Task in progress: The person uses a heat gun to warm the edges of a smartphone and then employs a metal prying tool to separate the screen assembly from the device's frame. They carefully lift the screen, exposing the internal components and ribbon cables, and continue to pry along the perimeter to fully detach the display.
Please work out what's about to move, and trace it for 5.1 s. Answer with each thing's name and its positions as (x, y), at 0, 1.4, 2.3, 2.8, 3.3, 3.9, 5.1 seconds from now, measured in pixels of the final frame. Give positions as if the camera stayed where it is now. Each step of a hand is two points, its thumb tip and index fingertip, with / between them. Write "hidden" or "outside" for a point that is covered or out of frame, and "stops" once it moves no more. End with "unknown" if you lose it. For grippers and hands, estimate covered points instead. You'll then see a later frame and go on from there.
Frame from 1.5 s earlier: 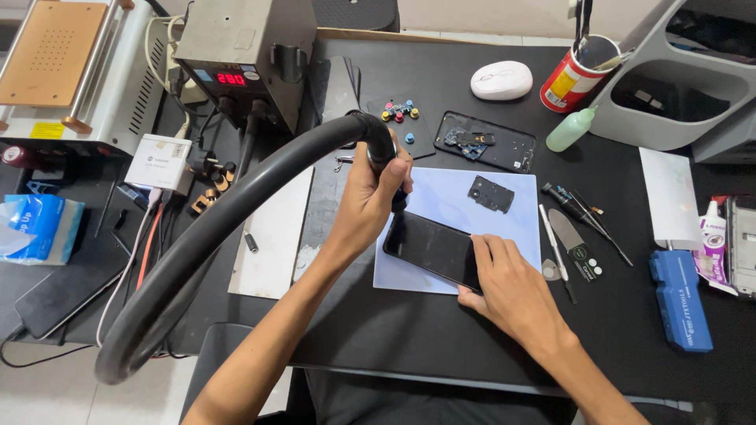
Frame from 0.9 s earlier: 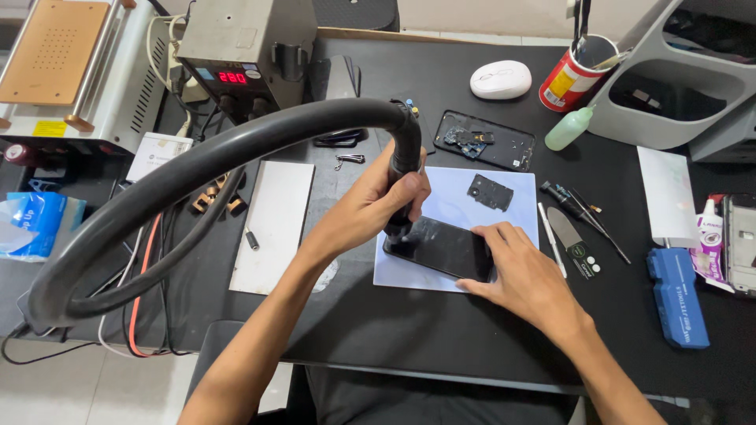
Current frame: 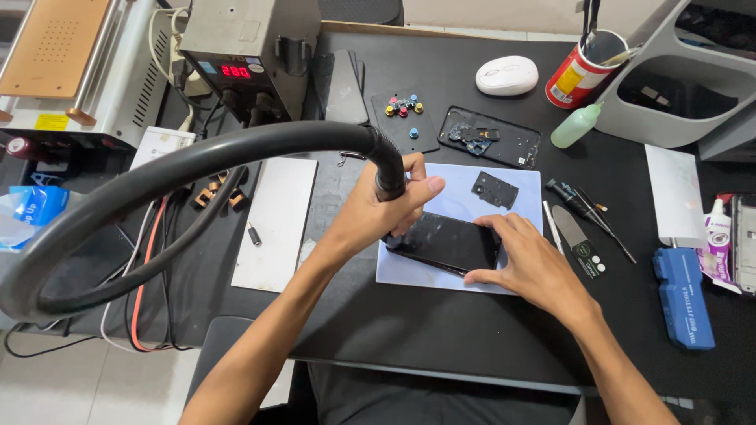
black hot air gun with hose: (391, 192) (367, 184) (374, 189) (369, 184) (390, 200) (281, 106) (286, 37)
left hand: (441, 182)/(410, 197) (416, 163)/(391, 185) (423, 174)/(395, 194) (418, 168)/(391, 189) (440, 192)/(408, 211) (248, 83)/(265, 102) (270, 122)/(299, 108)
right hand: (465, 285)/(478, 223) (469, 279)/(484, 216) (460, 296)/(485, 229) (472, 276)/(484, 216) (475, 271)/(479, 207) (471, 270)/(472, 204) (467, 273)/(471, 207)

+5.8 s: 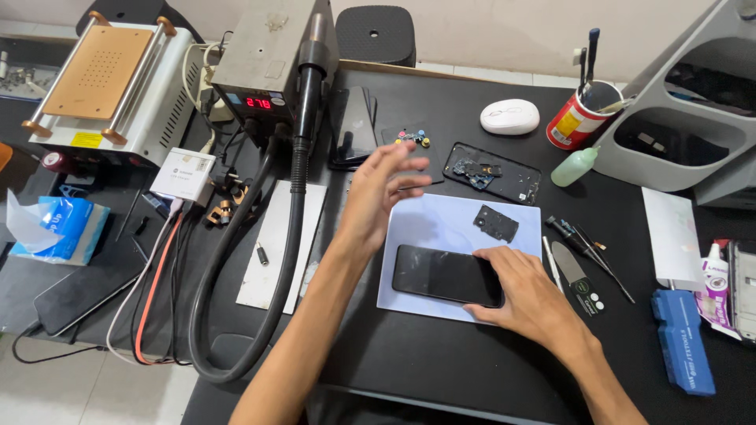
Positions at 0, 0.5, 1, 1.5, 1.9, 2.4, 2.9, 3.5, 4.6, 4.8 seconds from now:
phone display panel with orange ribbon cable: (446, 275) (462, 254) (483, 242) (486, 251) (488, 251) (501, 241) (529, 231) (591, 251) (539, 273) (538, 270)
black phone frame with battery: (446, 277) (460, 257) (469, 242) (469, 250) (474, 252) (458, 235) (442, 238) (446, 232) (496, 164) (496, 164)
left hand: (401, 152)/(412, 146) (411, 179)/(410, 166) (490, 262)/(453, 223) (491, 269)/(463, 228) (487, 260)/(474, 230) (468, 243)/(457, 208) (450, 246)/(439, 216) (458, 246)/(435, 213) (499, 194)/(499, 191) (508, 232)/(521, 245)
right hand: (470, 310)/(478, 255) (488, 287)/(486, 271) (502, 277)/(474, 262) (502, 296)/(477, 259) (494, 298)/(478, 262) (513, 293)/(490, 254) (555, 272)/(508, 242) (627, 301)/(555, 264) (585, 299)/(523, 288) (583, 299)/(525, 283)

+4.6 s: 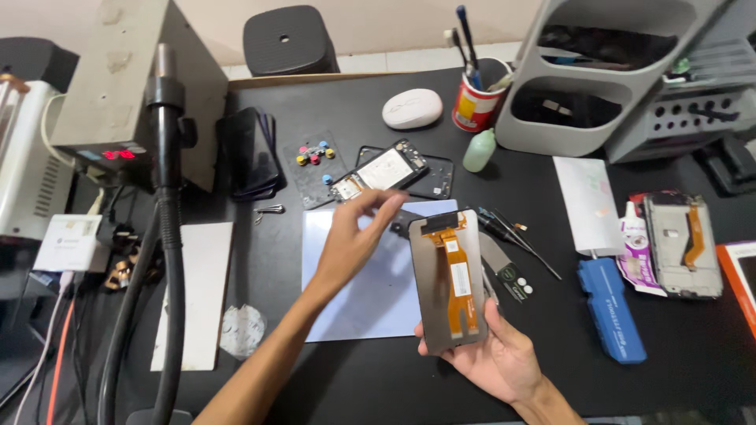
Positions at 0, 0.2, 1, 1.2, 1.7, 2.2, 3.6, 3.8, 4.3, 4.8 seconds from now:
phone display panel with orange ribbon cable: (449, 280) (452, 275) (401, 315) (390, 324) (352, 239) (368, 254) (314, 255) (315, 259) (325, 281) (319, 268)
left hand: (398, 205)/(404, 199) (404, 248)/(423, 255) (401, 303)/(398, 309) (387, 311)/(387, 316) (353, 279)/(340, 218) (339, 254)/(357, 248) (263, 222)/(312, 221) (272, 230)/(322, 226) (309, 275)/(344, 250) (267, 234)/(322, 232)
right hand: (494, 300)/(436, 298) (496, 299)/(442, 289) (438, 279)/(427, 271) (419, 287)/(414, 284) (422, 253)/(421, 250) (389, 316)/(430, 219) (397, 294)/(390, 290) (396, 292)/(389, 290) (399, 293)/(398, 297) (403, 300)/(410, 306)

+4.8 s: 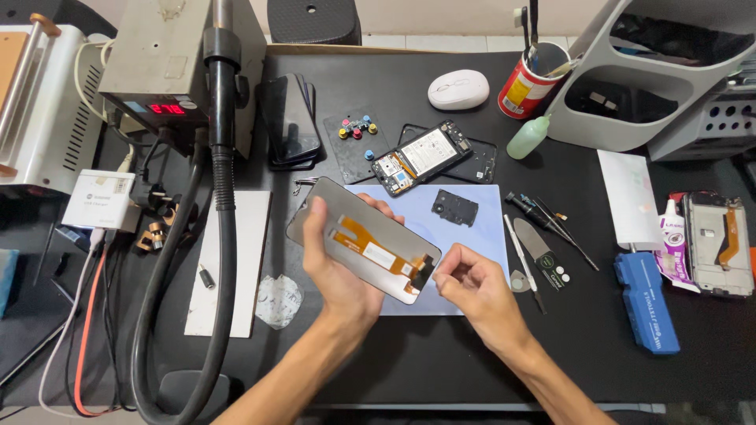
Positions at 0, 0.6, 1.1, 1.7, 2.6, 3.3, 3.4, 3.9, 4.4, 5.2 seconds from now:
phone display panel with orange ribbon cable: (364, 241) (370, 238) (368, 237) (361, 238) (377, 271) (357, 241) (354, 239) (365, 242) (363, 244) (381, 274)
left hand: (314, 203)/(367, 205) (314, 190)/(361, 196) (313, 192)/(357, 195) (313, 203)/(362, 204) (358, 269)/(393, 240) (309, 205)/(361, 206) (304, 201)/(356, 203) (314, 200)/(350, 198) (313, 209)/(365, 210) (366, 271)/(399, 245)
right hand: (436, 280)/(443, 286) (474, 266)/(480, 276) (473, 264)/(480, 289) (442, 271)/(434, 269) (437, 275)/(447, 279) (457, 275)/(465, 278) (472, 267)/(475, 275) (447, 274)/(441, 268) (445, 270)/(439, 272) (442, 272)/(447, 278)

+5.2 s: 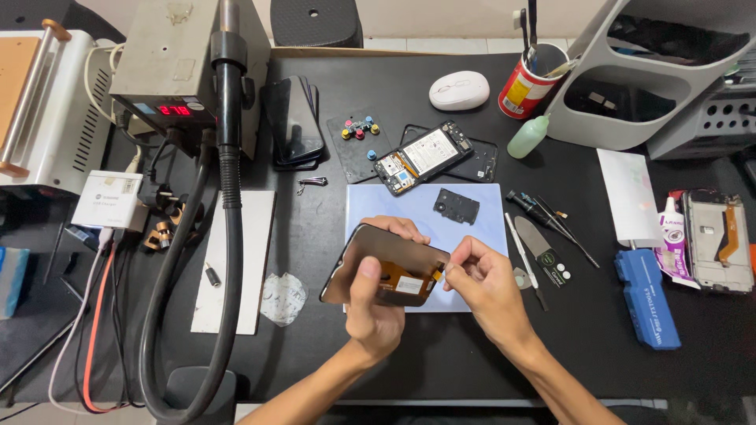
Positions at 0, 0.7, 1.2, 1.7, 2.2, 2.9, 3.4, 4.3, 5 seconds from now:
phone display panel with orange ribbon cable: (385, 267) (370, 243) (371, 240) (368, 248) (380, 273) (377, 256) (366, 250) (383, 263) (374, 250)
left hand: (371, 263)/(403, 239) (327, 215)/(372, 212) (320, 199)/(355, 200) (326, 224)/(369, 212) (365, 275)/(395, 240) (352, 248)/(391, 229) (328, 234)/(368, 212) (364, 256)/(401, 235) (333, 222)/(379, 216)

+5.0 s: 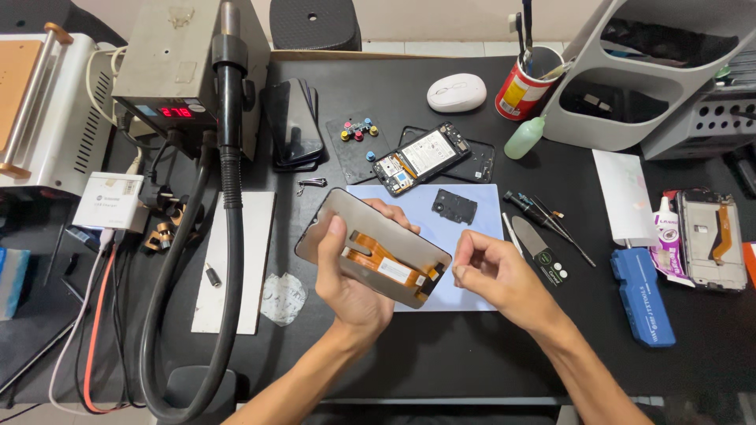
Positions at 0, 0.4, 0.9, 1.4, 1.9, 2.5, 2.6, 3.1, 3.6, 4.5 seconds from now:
left hand: (333, 219)/(379, 214) (326, 206)/(373, 210) (331, 204)/(367, 206) (335, 203)/(374, 208) (337, 201)/(369, 202) (331, 199)/(359, 195) (331, 199)/(362, 195) (336, 213)/(374, 208) (367, 232)/(399, 220) (345, 205)/(386, 209)
right hand: (455, 272)/(462, 275) (466, 265)/(476, 270) (474, 266)/(474, 265) (485, 257)/(488, 261) (465, 258)/(476, 258) (457, 258)/(452, 256) (457, 258)/(451, 254) (447, 260)/(448, 265) (452, 267)/(458, 268) (458, 264)/(468, 266)

